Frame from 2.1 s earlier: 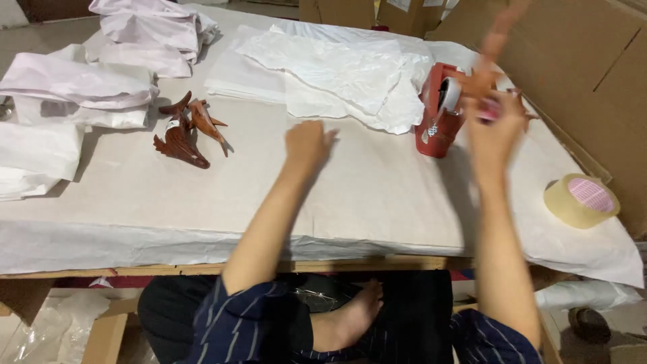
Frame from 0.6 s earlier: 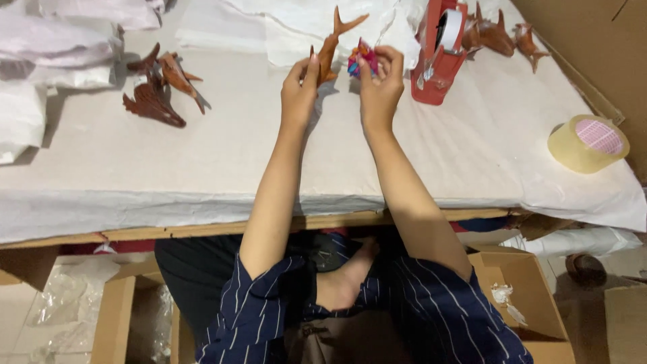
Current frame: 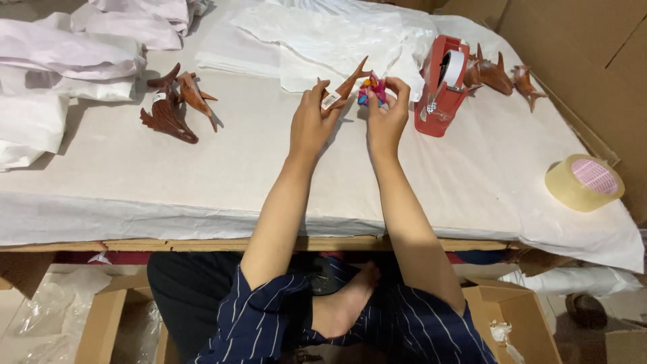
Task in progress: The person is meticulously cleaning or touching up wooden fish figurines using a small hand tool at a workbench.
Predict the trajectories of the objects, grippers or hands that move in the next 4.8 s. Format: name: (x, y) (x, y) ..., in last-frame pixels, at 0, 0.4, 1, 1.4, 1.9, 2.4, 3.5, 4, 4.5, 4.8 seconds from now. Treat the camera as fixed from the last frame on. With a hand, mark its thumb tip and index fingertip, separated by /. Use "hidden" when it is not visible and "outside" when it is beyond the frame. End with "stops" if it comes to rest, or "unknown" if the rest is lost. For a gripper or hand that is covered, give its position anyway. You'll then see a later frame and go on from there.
wooden hammerhead shark figurine: (342, 91) (341, 95) (341, 116) (337, 118) (320, 96) (327, 103) (362, 91) (340, 102) (335, 115) (329, 113)
pink multicolored cloth: (372, 92) (369, 94) (363, 110) (361, 111) (351, 107) (337, 111) (390, 104) (383, 99) (382, 107) (385, 102)
left hand: (339, 109)/(328, 83) (347, 109)/(314, 71) (344, 135)/(342, 115) (346, 135)/(338, 105) (340, 99)/(329, 88) (332, 92)/(339, 93) (358, 126)/(343, 83) (344, 122)/(336, 95) (338, 127)/(333, 111) (330, 126)/(325, 114)
right hand: (369, 93)/(388, 78) (365, 92)/(371, 80) (356, 111)/(356, 98) (354, 112)/(357, 101) (344, 106)/(345, 93) (335, 114)/(336, 99) (374, 93)/(393, 88) (377, 86)/(389, 84) (369, 95)/(376, 96) (380, 93)/(387, 85)

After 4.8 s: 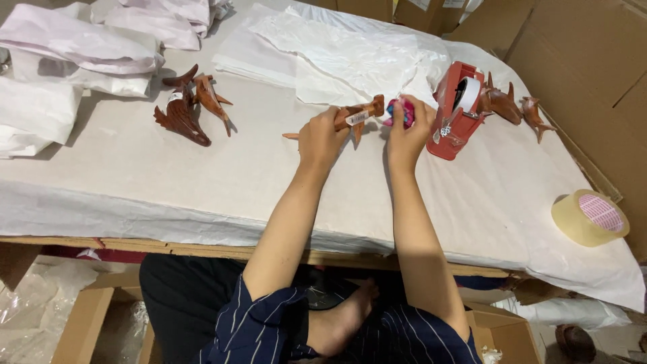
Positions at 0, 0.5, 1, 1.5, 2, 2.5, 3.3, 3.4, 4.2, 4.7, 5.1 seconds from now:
pink multicolored cloth: (400, 112) (383, 112) (380, 118) (388, 117) (394, 114) (384, 118) (412, 107) (396, 108) (363, 112) (369, 113) (360, 119)
right hand: (395, 103)/(403, 96) (376, 110)/(381, 97) (366, 117)/(376, 102) (380, 113)/(379, 100) (391, 108)/(396, 101) (385, 111)/(379, 109) (416, 102)/(418, 98) (395, 100)/(395, 97) (363, 114)/(362, 101) (362, 116)/(363, 101) (353, 124)/(347, 115)

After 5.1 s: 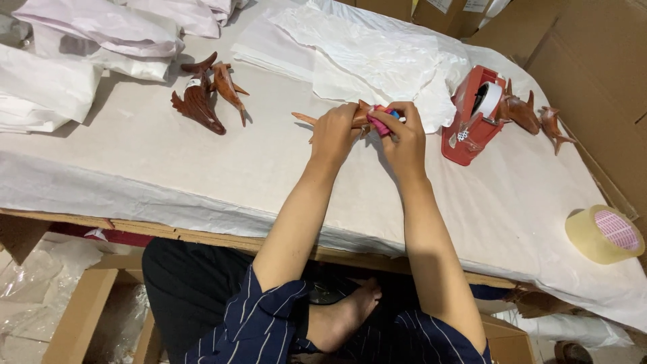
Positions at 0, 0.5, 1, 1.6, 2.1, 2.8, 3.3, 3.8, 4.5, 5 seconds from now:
wooden hammerhead shark figurine: (359, 118) (356, 117) (348, 104) (378, 106) (392, 111) (376, 128) (363, 129) (337, 110) (347, 117) (312, 108)
pink multicolored cloth: (383, 119) (377, 124) (400, 116) (395, 125) (411, 124) (396, 103) (385, 106) (350, 125) (365, 116) (332, 146)
left hand: (357, 130)/(356, 110) (352, 128)/(354, 111) (348, 120)/(341, 105) (382, 123)/(373, 93) (378, 85)/(379, 84) (380, 96)/(390, 119) (365, 96)/(374, 121) (323, 87)/(346, 101) (332, 79)/(363, 83) (284, 76)/(302, 79)
right hand: (376, 123)/(371, 114) (366, 126)/(362, 125) (387, 106)/(392, 101) (391, 108)/(391, 107) (417, 97)/(404, 113) (392, 110)/(395, 88) (379, 113)/(377, 94) (345, 135)/(333, 122) (356, 126)/(356, 99) (339, 152)/(319, 151)

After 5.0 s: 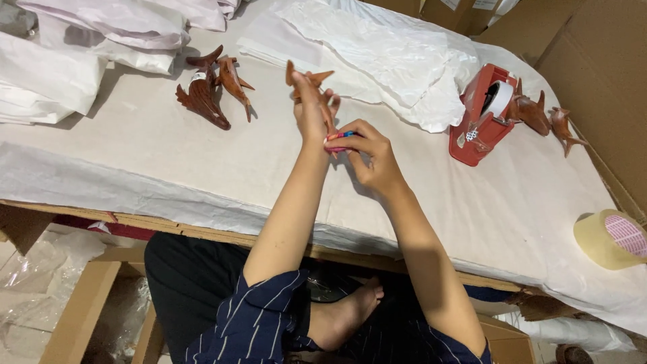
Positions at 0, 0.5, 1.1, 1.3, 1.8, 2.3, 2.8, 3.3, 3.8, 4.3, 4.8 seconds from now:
wooden hammerhead shark figurine: (318, 103) (321, 105) (354, 108) (378, 119) (341, 107) (339, 104) (365, 112) (364, 105) (368, 112) (365, 108) (342, 109)
pink multicolored cloth: (339, 142) (348, 127) (401, 101) (400, 102) (368, 146) (362, 143) (388, 113) (398, 106) (382, 115) (367, 111) (354, 127)
left hand: (291, 70)/(309, 73) (296, 71)/(325, 72) (341, 72)/(377, 69) (376, 81)/(407, 88) (319, 70)/(354, 66) (319, 69)/(350, 72) (365, 75)/(386, 93) (352, 77)/(362, 81) (374, 86)/(381, 88) (354, 77)/(386, 82) (339, 78)/(360, 77)
right hand: (345, 148)/(326, 147) (360, 145)/(332, 133) (407, 115)/(412, 86) (405, 113)/(398, 88) (379, 145)/(368, 154) (375, 143)/(349, 138) (388, 108)/(375, 95) (411, 110)/(412, 85) (389, 115)/(383, 95) (379, 109)/(370, 98) (361, 124)/(348, 116)

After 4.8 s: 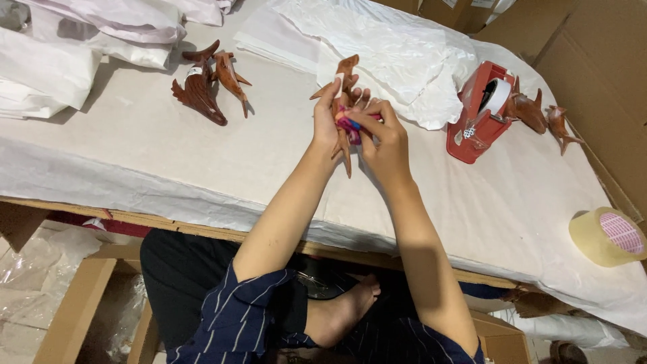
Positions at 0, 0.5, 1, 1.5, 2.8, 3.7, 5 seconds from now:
wooden hammerhead shark figurine: (341, 107) (358, 108) (322, 101) (338, 104) (382, 130) (379, 127) (344, 97)
pink multicolored cloth: (353, 126) (368, 123) (343, 146) (359, 128) (422, 97) (418, 97) (356, 153)
left hand: (338, 76)/(359, 76) (360, 77)/(383, 80) (308, 75)/(327, 70) (332, 71)/(353, 68) (396, 94)/(410, 100) (391, 90)/(405, 97) (336, 77)/(340, 67)
right hand: (359, 123)/(346, 115) (376, 120)/(368, 103) (349, 145)/(331, 134) (365, 122)/(357, 106) (428, 101)/(433, 79) (422, 99)/(432, 80) (359, 136)/(351, 129)

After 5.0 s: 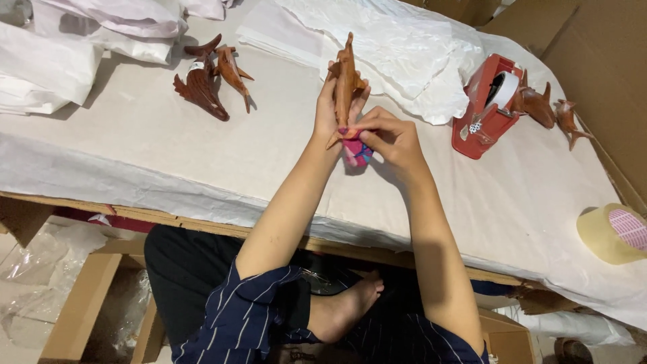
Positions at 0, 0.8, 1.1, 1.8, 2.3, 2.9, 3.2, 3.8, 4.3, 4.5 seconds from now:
wooden hammerhead shark figurine: (345, 93) (358, 99) (354, 91) (371, 112) (375, 114) (394, 121) (386, 125) (366, 109) (382, 114) (384, 114)
pink multicolored cloth: (356, 150) (379, 115) (369, 129) (390, 109) (393, 117) (436, 101) (413, 94) (399, 114) (407, 107) (413, 111)
left hand: (337, 73)/(340, 63) (357, 74)/(352, 65) (350, 77)/(346, 66) (383, 82)/(378, 69) (385, 85)/(386, 81) (402, 89)/(418, 112) (399, 90)/(409, 117) (355, 78)/(379, 91) (388, 76)/(389, 78) (397, 84)/(401, 81)
right hand: (359, 133)/(352, 126) (372, 112)/(368, 102) (371, 115)/(364, 112) (384, 106)/(391, 86) (392, 103)/(391, 92) (443, 93)/(454, 78) (420, 95)/(422, 77) (378, 105)/(384, 98) (390, 97)/(397, 93) (395, 97)/(401, 107)

